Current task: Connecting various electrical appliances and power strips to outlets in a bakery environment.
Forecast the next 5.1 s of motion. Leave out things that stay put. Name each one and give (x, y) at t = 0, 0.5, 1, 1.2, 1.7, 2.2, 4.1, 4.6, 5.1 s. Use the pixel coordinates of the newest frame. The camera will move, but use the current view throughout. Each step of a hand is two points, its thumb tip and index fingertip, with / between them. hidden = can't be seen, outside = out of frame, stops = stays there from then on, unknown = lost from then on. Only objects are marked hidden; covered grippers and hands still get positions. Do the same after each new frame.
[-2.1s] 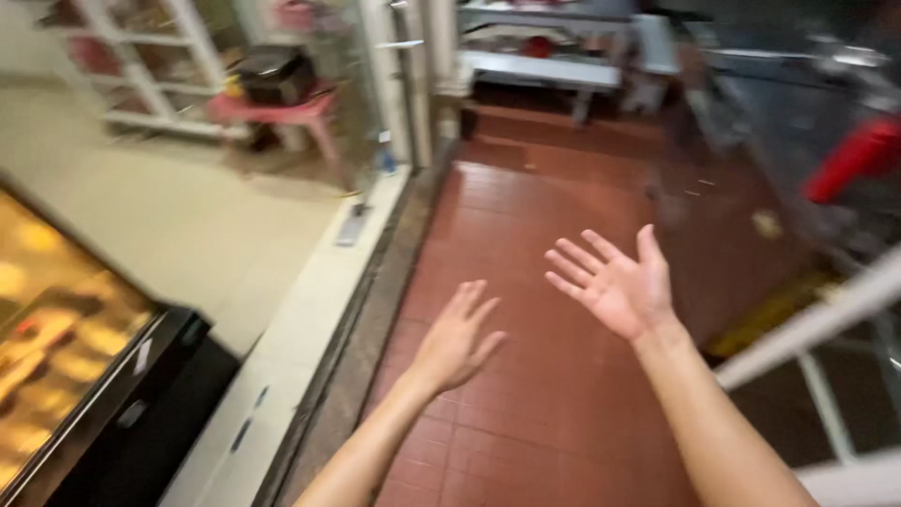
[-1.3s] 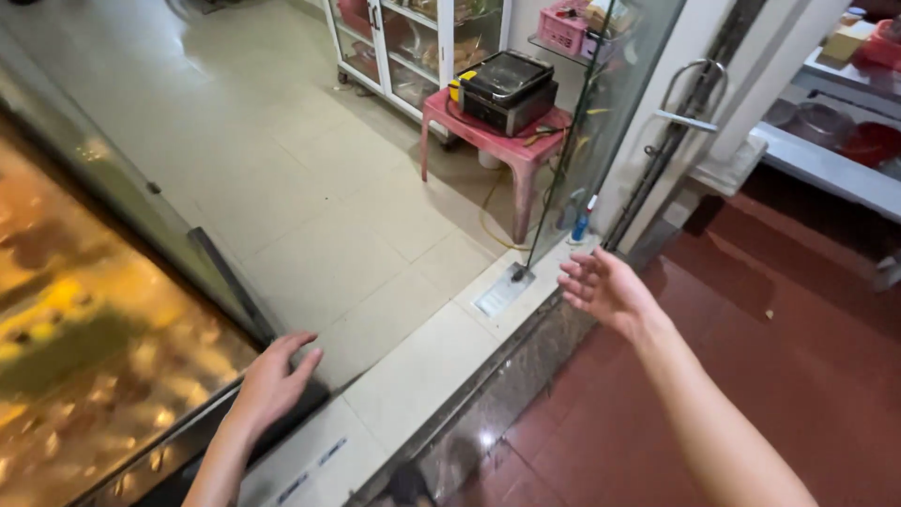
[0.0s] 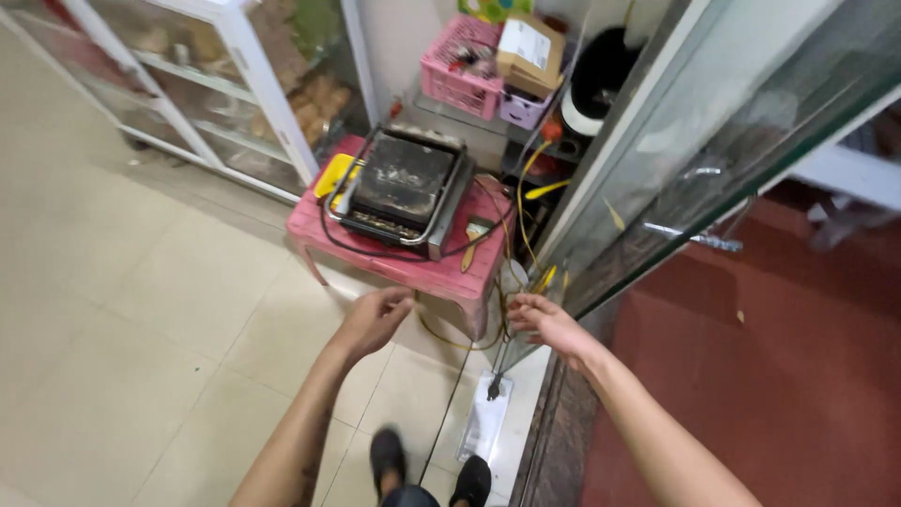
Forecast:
orange power strip with yellow cord: (532, 286) (532, 286) (502, 285) (510, 290) (503, 292) (500, 327) outside outside hidden
left hand: (410, 305)/(410, 293) (533, 299)/(529, 293) (548, 295)/(548, 295) (556, 291)/(556, 295) (532, 314)/(532, 318) (515, 356)/(518, 358) outside outside outside
right hand: (524, 307)/(515, 298) (552, 321)/(543, 318) (555, 327)/(544, 330) (548, 340)/(539, 343) (541, 347)/(532, 350) (546, 378)/(548, 373) unknown

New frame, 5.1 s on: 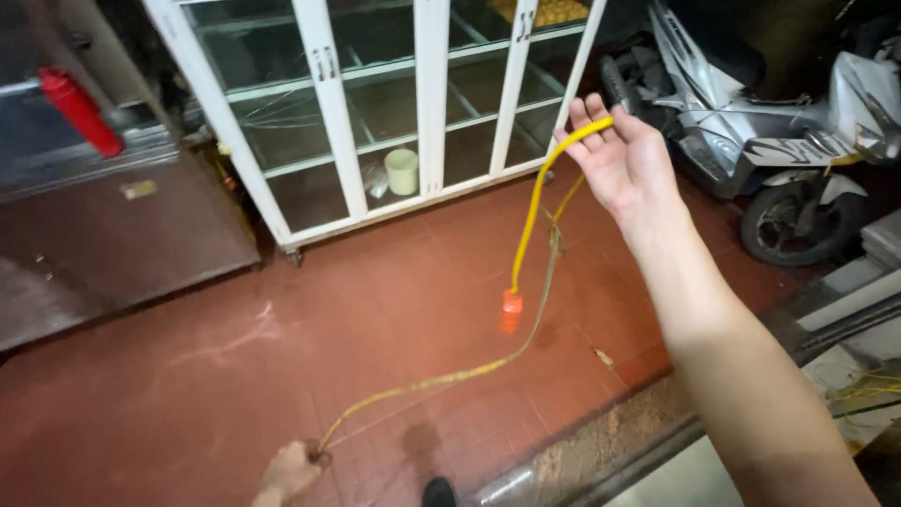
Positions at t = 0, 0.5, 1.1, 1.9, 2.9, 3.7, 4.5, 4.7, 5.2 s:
orange power strip with yellow cord: (511, 311) (470, 236) (571, 167) (718, 58) outside outside outside outside outside
left hand: (331, 455)/(321, 454) (387, 318)/(367, 309) (472, 180)/(457, 168) outside outside outside outside outside outside
right hand: (618, 103)/(595, 103) outside outside outside outside/(659, 3) outside outside outside outside

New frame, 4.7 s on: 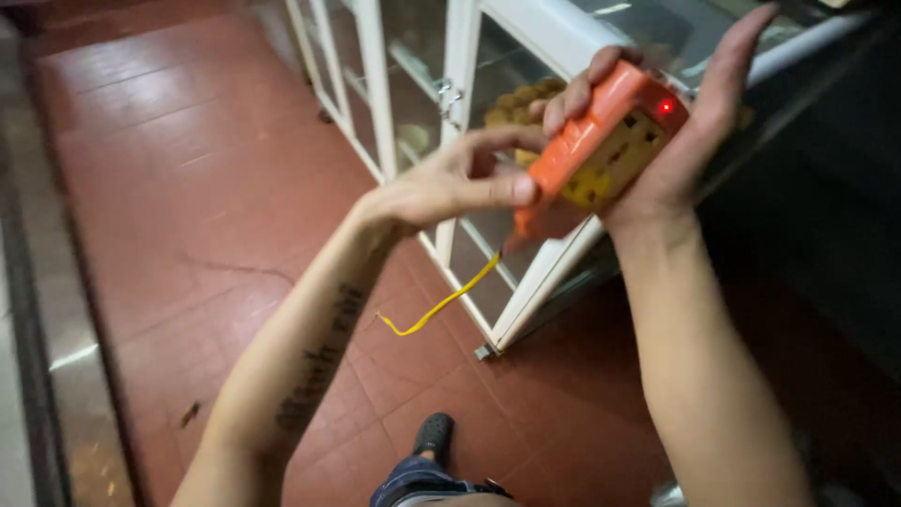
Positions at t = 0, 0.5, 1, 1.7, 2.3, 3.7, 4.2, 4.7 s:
orange power strip with yellow cord: (601, 152) (590, 162) (821, 204) (788, 202) (736, 197) (718, 310) (696, 328) (695, 331)
black microwave cord with white plug: hidden hidden hidden outside outside (739, 255) (759, 249) (751, 256)
left hand: (520, 192)/(545, 147) (591, 237)/(550, 159) (810, 275)/(776, 193) outside outside (708, 298)/(679, 300) (739, 305)/(712, 295) (731, 318)/(710, 315)
right hand: (776, 48)/(617, 94) (737, 65)/(619, 100) outside/(818, 151) outside/(828, 156) (854, 175)/(763, 156) (830, 307)/(748, 273) (794, 330)/(705, 297) (786, 332)/(700, 308)

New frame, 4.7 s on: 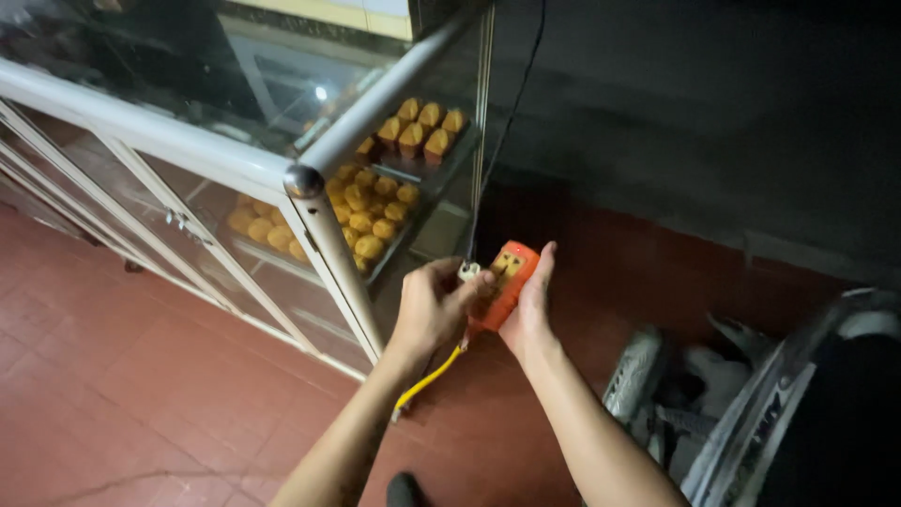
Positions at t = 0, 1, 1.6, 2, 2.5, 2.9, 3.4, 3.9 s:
orange power strip with yellow cord: (504, 284) (500, 265) (509, 269) (497, 275) (489, 295) (502, 256) (515, 255) (525, 262)
black microwave cord with white plug: (477, 218) (472, 191) (477, 199) (471, 211) (485, 237) (517, 208) (529, 217) (534, 223)
left hand: (487, 274)/(482, 277) (476, 246)/(469, 257) (483, 259)/(481, 264) (480, 270)/(474, 275) (479, 298)/(461, 284) (363, 141)/(351, 112) (363, 104)/(342, 83) (368, 111)/(354, 105)
right hand: (560, 248)/(497, 265) (558, 228)/(486, 237) (559, 229)/(497, 244) (549, 234)/(498, 249) (513, 174)/(498, 183) (508, 187)/(501, 199) (525, 195)/(518, 201) (530, 196)/(522, 202)

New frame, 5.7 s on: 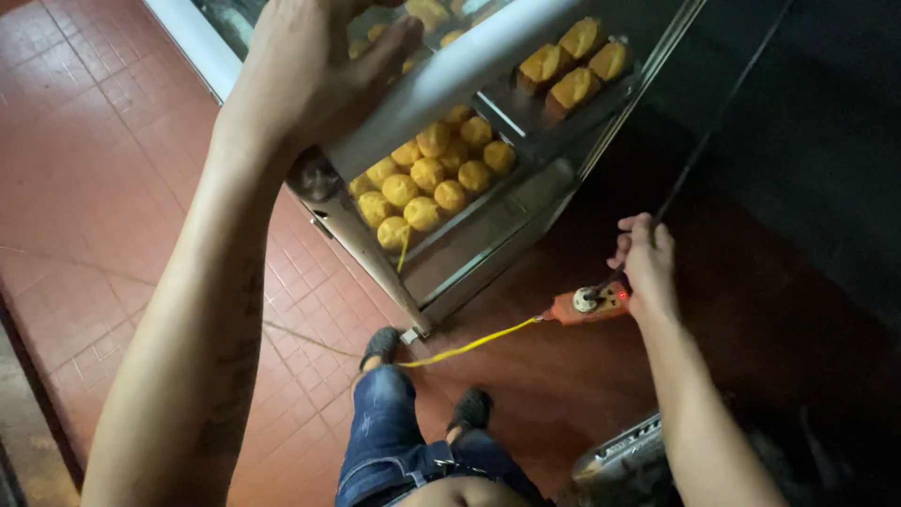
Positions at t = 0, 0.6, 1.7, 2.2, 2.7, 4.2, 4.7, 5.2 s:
orange power strip with yellow cord: (590, 303) (573, 216) (501, 225) hidden hidden hidden hidden hidden
black microwave cord with white plug: (633, 251) (604, 170) hidden hidden hidden hidden hidden hidden
left hand: (417, 20)/outside (408, 6)/outside outside outside outside outside outside outside
right hand: (645, 214)/(627, 227) (604, 142)/(605, 144) outside outside outside outside outside outside

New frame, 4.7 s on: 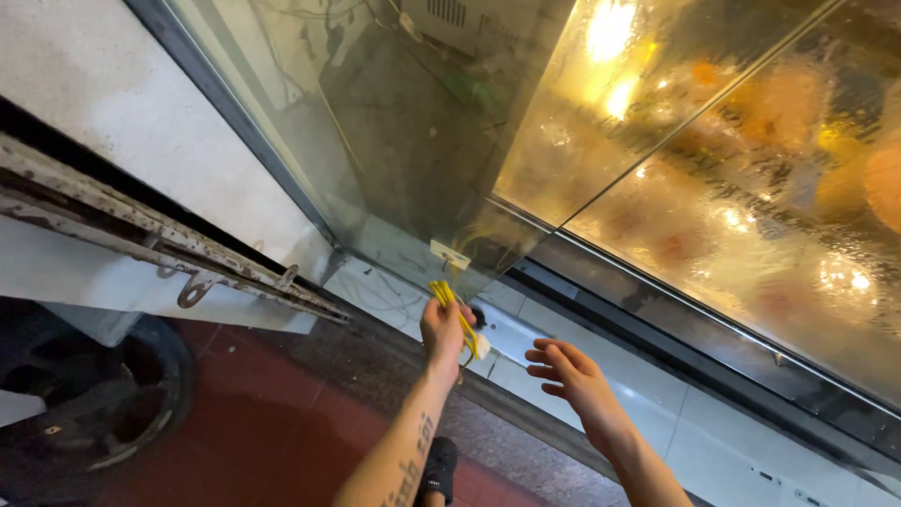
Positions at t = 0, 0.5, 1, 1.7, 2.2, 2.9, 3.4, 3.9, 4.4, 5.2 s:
yellow power cord with pale plug: (458, 318) (520, 388) (595, 402) outside outside hidden hidden hidden hidden hidden
left hand: (452, 298)/(459, 305) (541, 409)/(532, 414) (441, 371)/(404, 354) outside/(631, 501) outside outside outside outside outside unknown
right hand: (553, 348)/(535, 344) (536, 369)/(522, 379) (668, 401)/(650, 407) outside outside outside outside unknown

